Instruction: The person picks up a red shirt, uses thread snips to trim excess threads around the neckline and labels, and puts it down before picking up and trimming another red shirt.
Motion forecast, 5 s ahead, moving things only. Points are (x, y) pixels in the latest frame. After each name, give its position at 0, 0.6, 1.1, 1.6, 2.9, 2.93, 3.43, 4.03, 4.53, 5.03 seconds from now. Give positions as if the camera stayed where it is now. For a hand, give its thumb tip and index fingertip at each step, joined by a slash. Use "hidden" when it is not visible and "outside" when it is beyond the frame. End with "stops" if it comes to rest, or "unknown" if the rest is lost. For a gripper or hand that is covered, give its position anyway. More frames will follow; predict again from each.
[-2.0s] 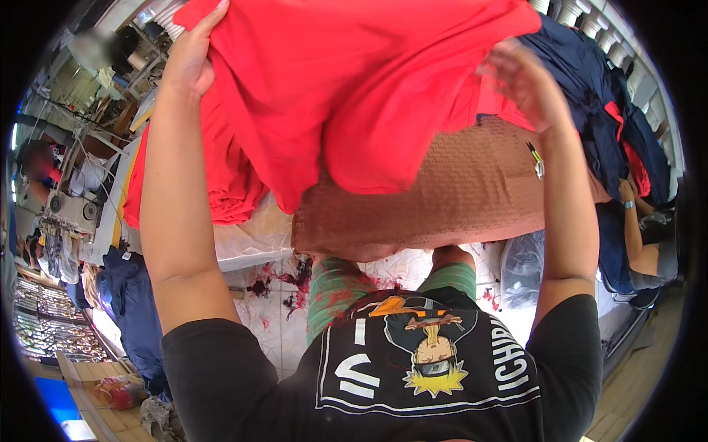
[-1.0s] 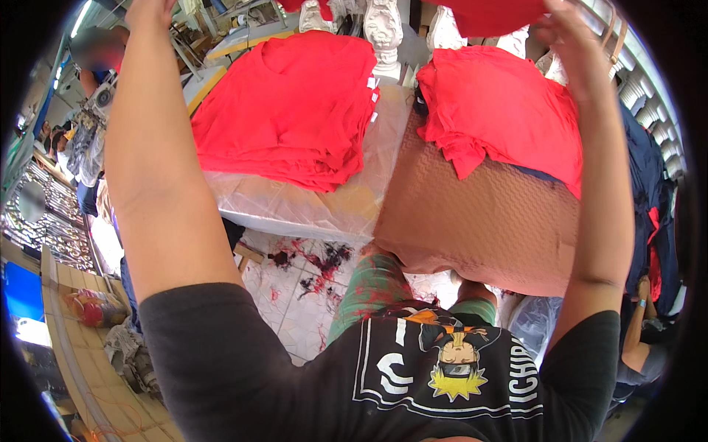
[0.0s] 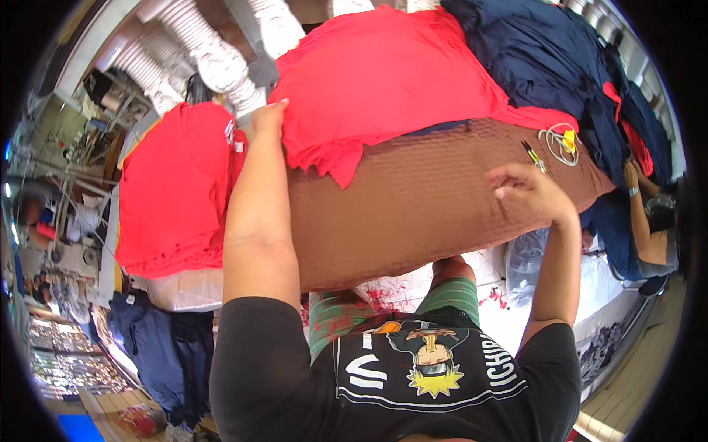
red shirt: (382, 77) (406, 122) (395, 173) (402, 176) (422, 170) (438, 178) (398, 179) (420, 211) (371, 192) (386, 195)
yellow-green thread snips: (534, 157) (518, 149) (539, 147) (377, 221) (534, 203) (541, 204) (537, 218) (536, 212) (477, 234) (488, 227)
left hand: (286, 97)/(282, 103) (270, 209)/(270, 205) (296, 186)/(286, 185) (336, 163)/(347, 165) (428, 125)/(411, 97) (430, 148)/(417, 119) (437, 260)/(436, 256) (331, 184)/(330, 177) (443, 233)/(440, 215) (412, 237)/(413, 234)
right hand: (500, 192)/(491, 176) (518, 155)/(524, 152) (542, 143)/(533, 139) (369, 214)/(375, 190) (525, 191)/(519, 193) (528, 193)/(521, 194) (516, 219)/(518, 223) (523, 204)/(521, 201) (464, 229)/(467, 218) (472, 225)/(472, 209)

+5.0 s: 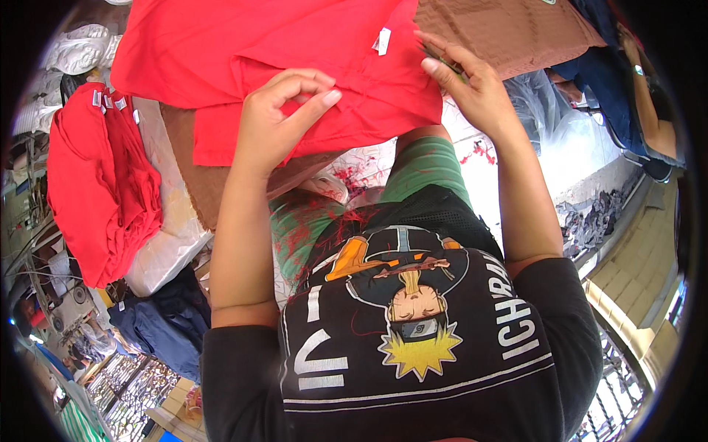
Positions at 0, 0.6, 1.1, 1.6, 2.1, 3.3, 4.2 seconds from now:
yellow-green thread snips: (447, 63) (415, 76) (406, 75) (403, 82) (401, 82) (397, 79) (408, 65)
left hand: (332, 102)/(333, 98) (362, 100)/(358, 91) (369, 93)/(360, 73) (359, 79)/(359, 70) (360, 74)/(360, 68) (361, 83)/(354, 71) (356, 116)/(341, 102)
right hand: (424, 67)/(420, 46) (401, 82)/(398, 61) (392, 82)/(393, 68) (390, 88)/(389, 81) (390, 89)/(391, 80) (387, 84)/(386, 73) (402, 73)/(404, 56)

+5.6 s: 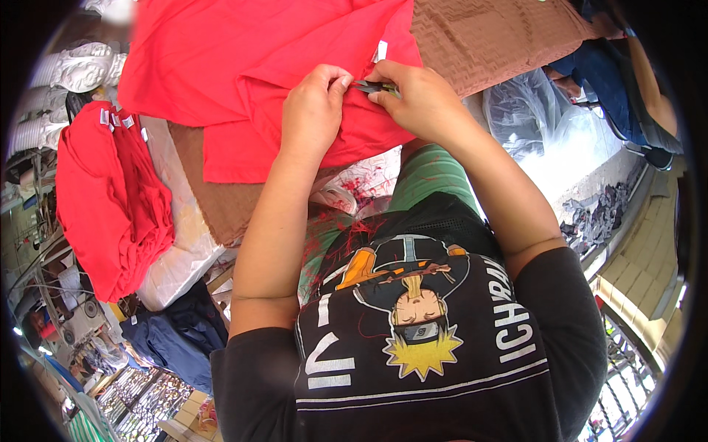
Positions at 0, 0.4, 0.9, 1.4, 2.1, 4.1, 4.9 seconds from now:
red shirt: (268, 69) (266, 62) (278, 56) (282, 60) (275, 67) (269, 78) (270, 74)
yellow-green thread snips: (375, 87) (377, 100) (459, 111) (478, 72) (434, 87) (412, 94) (415, 91)
left hand: (345, 78)/(339, 77) (351, 96)/(346, 89) (319, 77)/(322, 60) (379, 72)/(375, 56) (380, 69)/(377, 70) (379, 60)/(381, 62) (371, 54)/(372, 56)
right hand: (376, 92)/(375, 81) (383, 107)/(381, 90) (436, 114)/(431, 101) (460, 78)/(468, 56) (422, 92)/(419, 75) (412, 99)/(412, 90) (413, 98)/(411, 83)

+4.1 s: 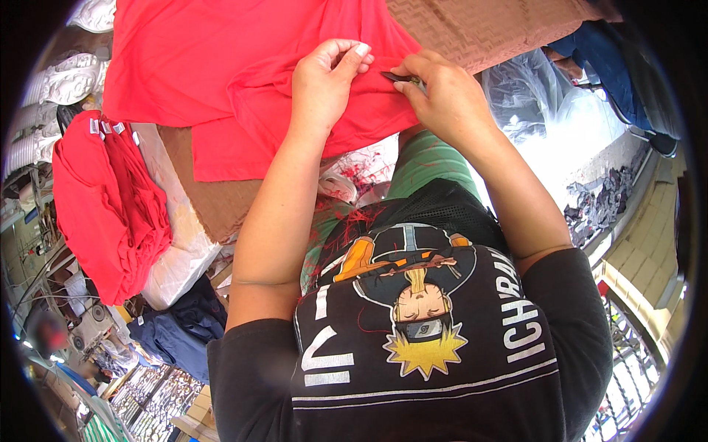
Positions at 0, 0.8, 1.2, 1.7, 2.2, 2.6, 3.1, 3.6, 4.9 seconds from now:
red shirt: (252, 72) (253, 68) (253, 65) (269, 79) (269, 79) (269, 79) (269, 79) (276, 57) (297, 89)
yellow-green thread snips: (402, 78) (405, 75) (402, 71) (426, 48) (428, 62) (448, 68) (456, 45) hidden (388, 43)
left hand: (364, 45)/(367, 46) (355, 39)/(358, 41) (352, 38)/(357, 40) (332, 130)/(316, 123) (344, 204)/(326, 173) (337, 209)/(328, 177) outside (304, 132)/(267, 104) (260, 197)/(252, 187)
right hand: (402, 84)/(401, 75) (403, 82)/(400, 66) (396, 78)/(396, 60) (413, 54)/(417, 34) (409, 71)/(411, 50) (431, 77)/(434, 52) (438, 55)/(442, 36) (518, 10)/(519, 2) (377, 58)/(370, 28)

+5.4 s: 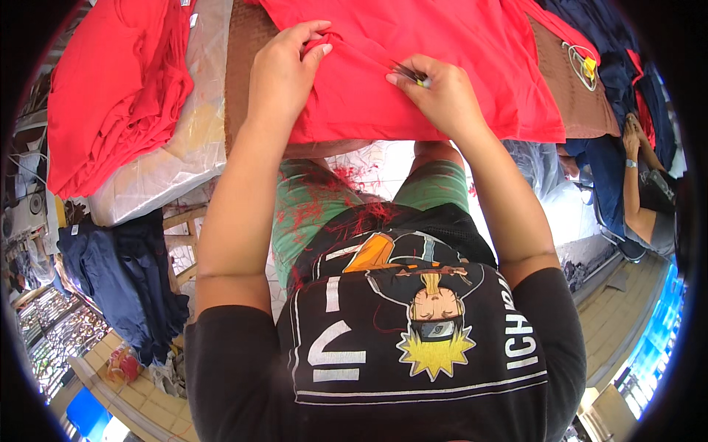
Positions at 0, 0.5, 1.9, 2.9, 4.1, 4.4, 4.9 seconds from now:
red shirt: (415, 55) (421, 51) (424, 56) (417, 51) (403, 47) stops
yellow-green thread snips: (412, 75) (389, 81) (381, 102) (423, 106) (364, 89) stops
left hand: (327, 49)/(323, 26) (364, 90)/(358, 80) (338, 95)/(334, 87) (284, 98)/(285, 81) (326, 88)/(320, 82) (325, 87)/(319, 83) (334, 115)/(328, 100)
right hand: (390, 83)/(399, 74) (380, 88)/(384, 71) (375, 111)/(371, 95) (406, 105)/(409, 84) (358, 90)/(338, 72) (358, 95)/(346, 80) (362, 93)/(358, 75)

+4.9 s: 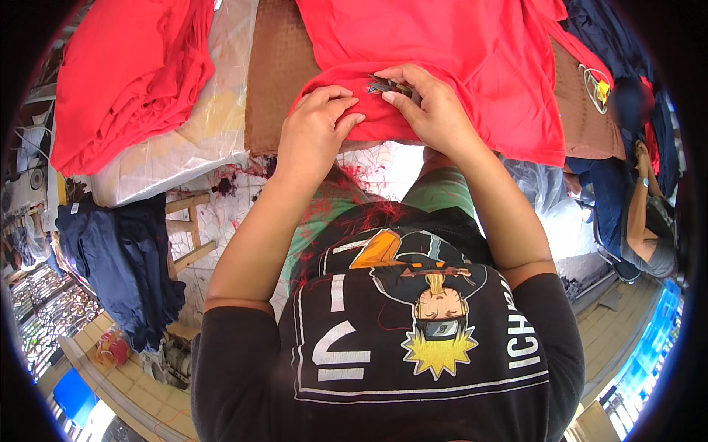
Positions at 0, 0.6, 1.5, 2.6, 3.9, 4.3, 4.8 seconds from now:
red shirt: (431, 55) (433, 55) (425, 2) outside (380, 44) (386, 45) (386, 54)
yellow-green thread snips: (392, 87) (390, 95) (568, 87) outside (522, 139) (491, 134) (487, 143)
left hand: (357, 115)/(352, 99) (348, 90)/(351, 90) (197, 32)/(191, 24) (419, 107)/(422, 87) (426, 99)/(433, 85) (445, 116)/(454, 103) (473, 121)/(476, 114)
right hand: (388, 95)/(384, 77) (388, 102)/(378, 85) (553, 72)/(530, 75) outside (504, 142)/(503, 142) (475, 139)/(478, 125) (465, 154)/(465, 155)

